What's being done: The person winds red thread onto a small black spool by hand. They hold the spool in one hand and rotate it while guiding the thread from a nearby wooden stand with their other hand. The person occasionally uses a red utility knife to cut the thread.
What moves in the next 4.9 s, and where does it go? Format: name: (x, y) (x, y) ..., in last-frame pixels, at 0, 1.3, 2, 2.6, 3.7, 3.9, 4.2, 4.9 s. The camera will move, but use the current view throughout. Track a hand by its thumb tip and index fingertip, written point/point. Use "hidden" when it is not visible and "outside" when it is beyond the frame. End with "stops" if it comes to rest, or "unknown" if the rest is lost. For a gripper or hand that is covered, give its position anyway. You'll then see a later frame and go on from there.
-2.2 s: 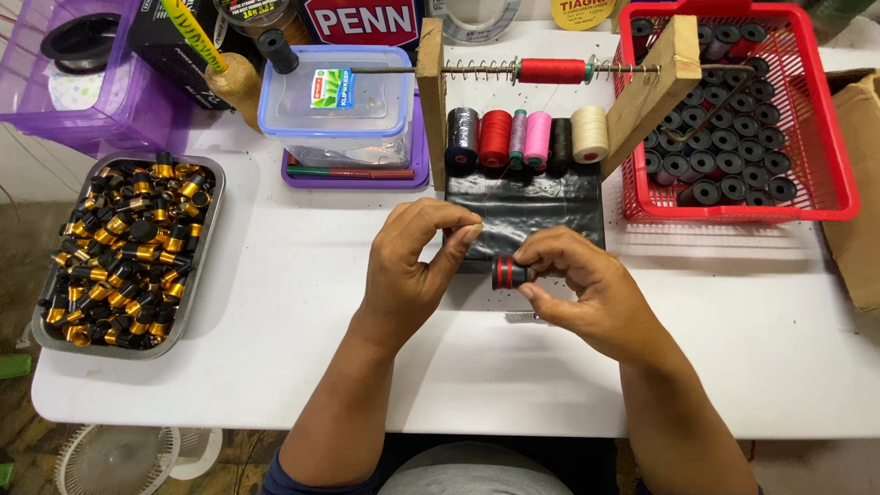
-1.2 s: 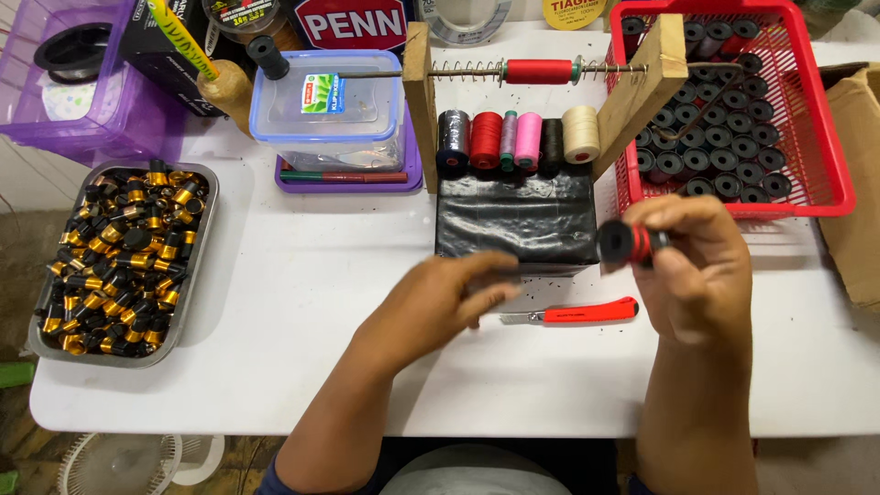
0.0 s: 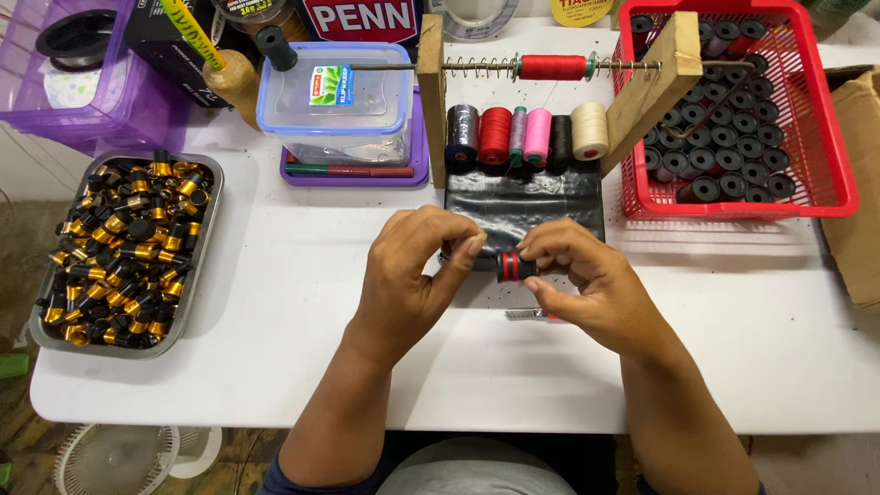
small black spool with red thread bands: (514, 267) (615, 298) (600, 210) (525, 252) (553, 281) (605, 258) (606, 213) (529, 252)
left hand: (480, 238)/(483, 238) (515, 250)/(509, 246) (535, 289)/(541, 282) (502, 251)/(505, 247) (509, 240)/(511, 237) (521, 267)/(531, 248) (533, 295)/(543, 285) (504, 259)/(513, 250)
right hand: (524, 282)/(525, 255) (651, 309)/(643, 279) (622, 215)/(623, 199) (536, 267)/(539, 242) (568, 296)/(570, 270) (623, 276)/(626, 246) (629, 221)/(626, 200) (543, 263)/(548, 239)

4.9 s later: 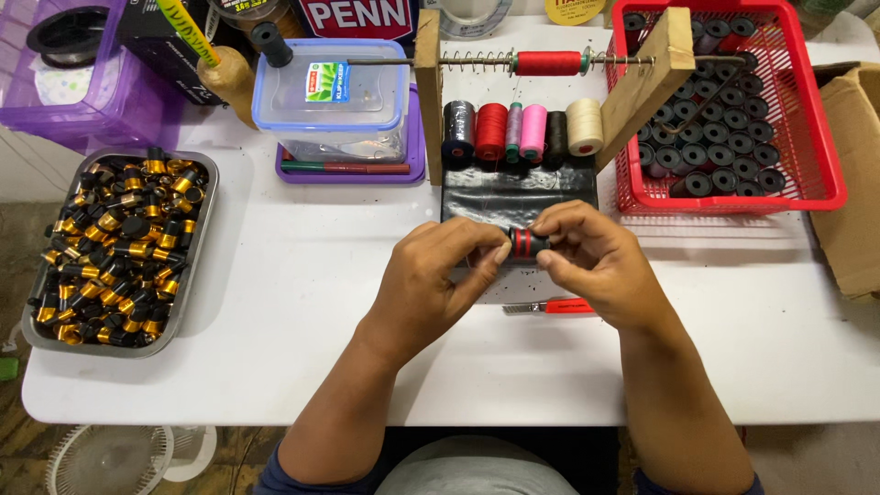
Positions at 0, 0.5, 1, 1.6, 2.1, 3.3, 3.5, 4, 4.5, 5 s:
small black spool with red thread bands: (527, 245) (521, 260) (535, 258) (534, 258) (542, 259) (560, 257) (572, 247) (581, 236) stops
left hand: (503, 250)/(511, 241) (497, 230)/(502, 224) (509, 231)/(517, 236) (504, 225)/(513, 230) (512, 232)/(521, 237) (527, 245)/(532, 250) (534, 254)/(539, 238) (545, 278)/(560, 227) (548, 284)/(562, 230) (551, 288)/(562, 229)
right hand: (540, 255)/(545, 231) (532, 278)/(533, 252) (545, 272)/(537, 242) (525, 274)/(523, 235) (538, 269)/(527, 241) (559, 269)/(552, 238) (575, 257)/(565, 224) (561, 252)/(568, 216) (564, 253)/(572, 222) (562, 251)/(575, 223)

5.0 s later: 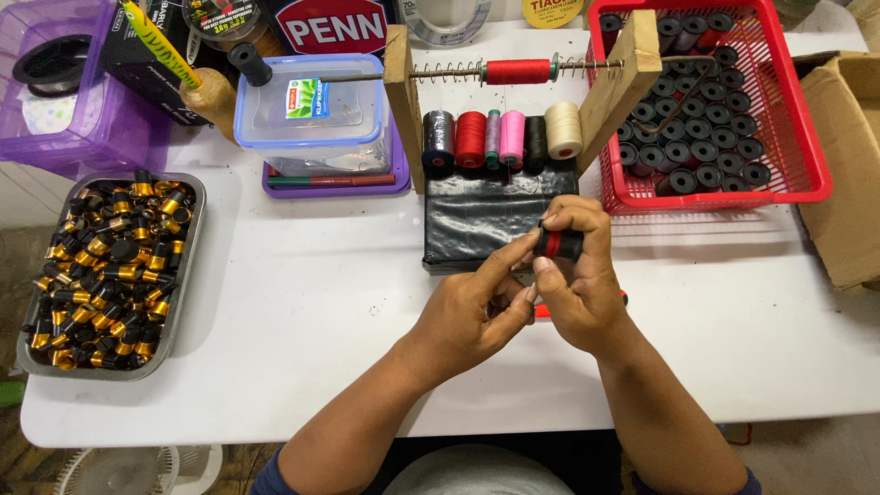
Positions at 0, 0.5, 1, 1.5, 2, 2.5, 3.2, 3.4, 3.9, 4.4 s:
small black spool with red thread bands: (558, 243) (560, 243) (563, 243) (561, 243) (560, 241) (560, 238) (563, 242) (557, 234) (567, 241) (571, 221)
right hand: (537, 259)/(549, 231) (546, 257)/(551, 231) (553, 256)/(558, 232) (544, 255)/(554, 229) (550, 255)/(553, 226) (543, 259)/(554, 216) (552, 259)/(554, 223) (577, 256)/(550, 190) (568, 245)/(556, 227) (582, 229)/(568, 188)

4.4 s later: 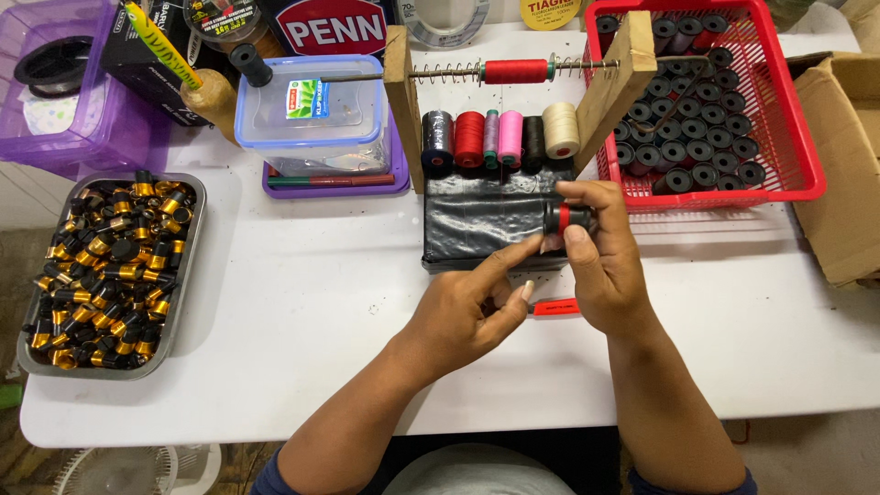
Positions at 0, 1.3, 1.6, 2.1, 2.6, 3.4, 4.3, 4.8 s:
small black spool with red thread bands: (569, 219) (503, 260) (521, 270) (547, 232) (567, 207) (506, 274) (609, 242) (582, 210)
left hand: (523, 293)/(538, 243) (455, 225)/(458, 223) (462, 220)/(463, 219) (476, 242)/(481, 238) (516, 277)/(513, 271) (477, 265)/(480, 261) (500, 290)/(498, 259) (516, 305)/(520, 301)
right hand: (581, 226)/(566, 186) (512, 271)/(506, 240) (527, 287)/(520, 251) (571, 248)/(562, 209) (585, 217)/(587, 195) (517, 285)/(513, 259) (642, 231)/(624, 221) (601, 206)/(598, 194)

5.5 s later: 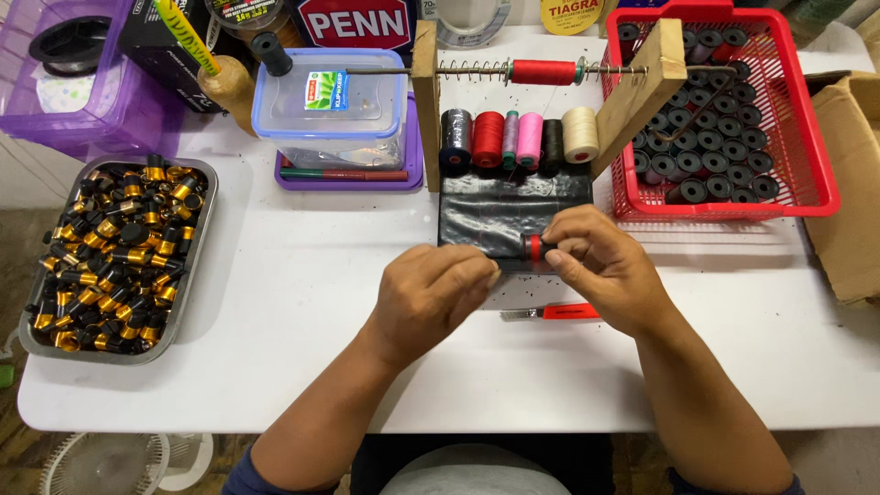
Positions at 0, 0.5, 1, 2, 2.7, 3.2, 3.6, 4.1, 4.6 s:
small black spool with red thread bands: (539, 247) (520, 278) (520, 290) (615, 212) (558, 230) (533, 265) (530, 278) (535, 294) (646, 244)
left hand: (491, 275)/(496, 269) (484, 254)/(487, 251) (481, 247)/(483, 244) (519, 300)/(524, 296) (511, 291)/(515, 289) (484, 258)/(486, 257) (480, 247)/(482, 247) (482, 246)/(487, 243) (510, 289)/(510, 258)
right hand: (552, 255)/(549, 240) (528, 287)/(524, 265) (527, 301)/(523, 275) (633, 218)/(635, 200) (561, 253)/(568, 224) (541, 281)/(537, 249) (544, 288)/(535, 260) (550, 304)/(540, 277) (684, 246)/(658, 226)

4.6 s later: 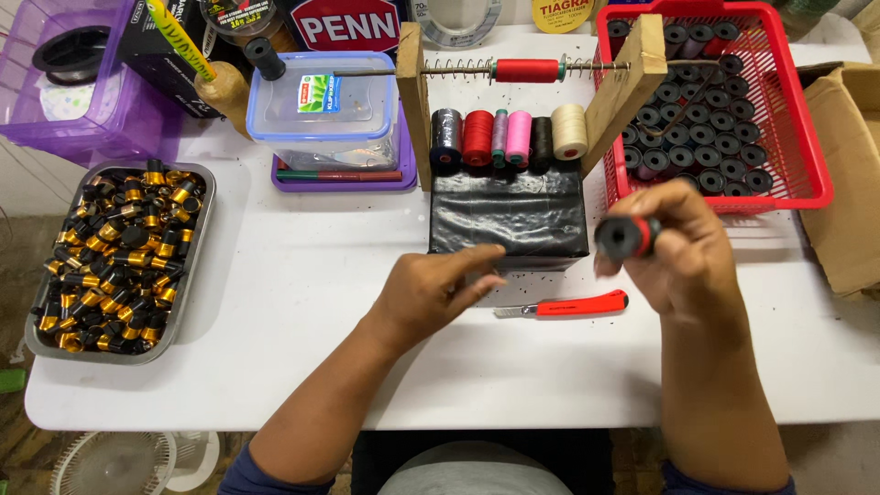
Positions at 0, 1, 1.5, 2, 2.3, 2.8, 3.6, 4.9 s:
small black spool with red thread bands: (627, 237) (535, 241) (518, 266) (512, 272) (509, 275) (510, 280) (544, 304) (548, 232)
left hand: (498, 285)/(497, 254) (484, 276)/(485, 272) (460, 246)/(465, 243) (459, 246)/(462, 242) (462, 245)/(464, 241) (468, 249)/(470, 246) (474, 252)/(481, 250) (493, 298)/(501, 293)
right hand: (663, 238)/(639, 219) (551, 253)/(551, 226) (527, 280)/(521, 251) (526, 279)/(517, 253) (524, 287)/(511, 263) (523, 290)/(511, 264) (560, 318)/(551, 288) (556, 250)/(558, 220)

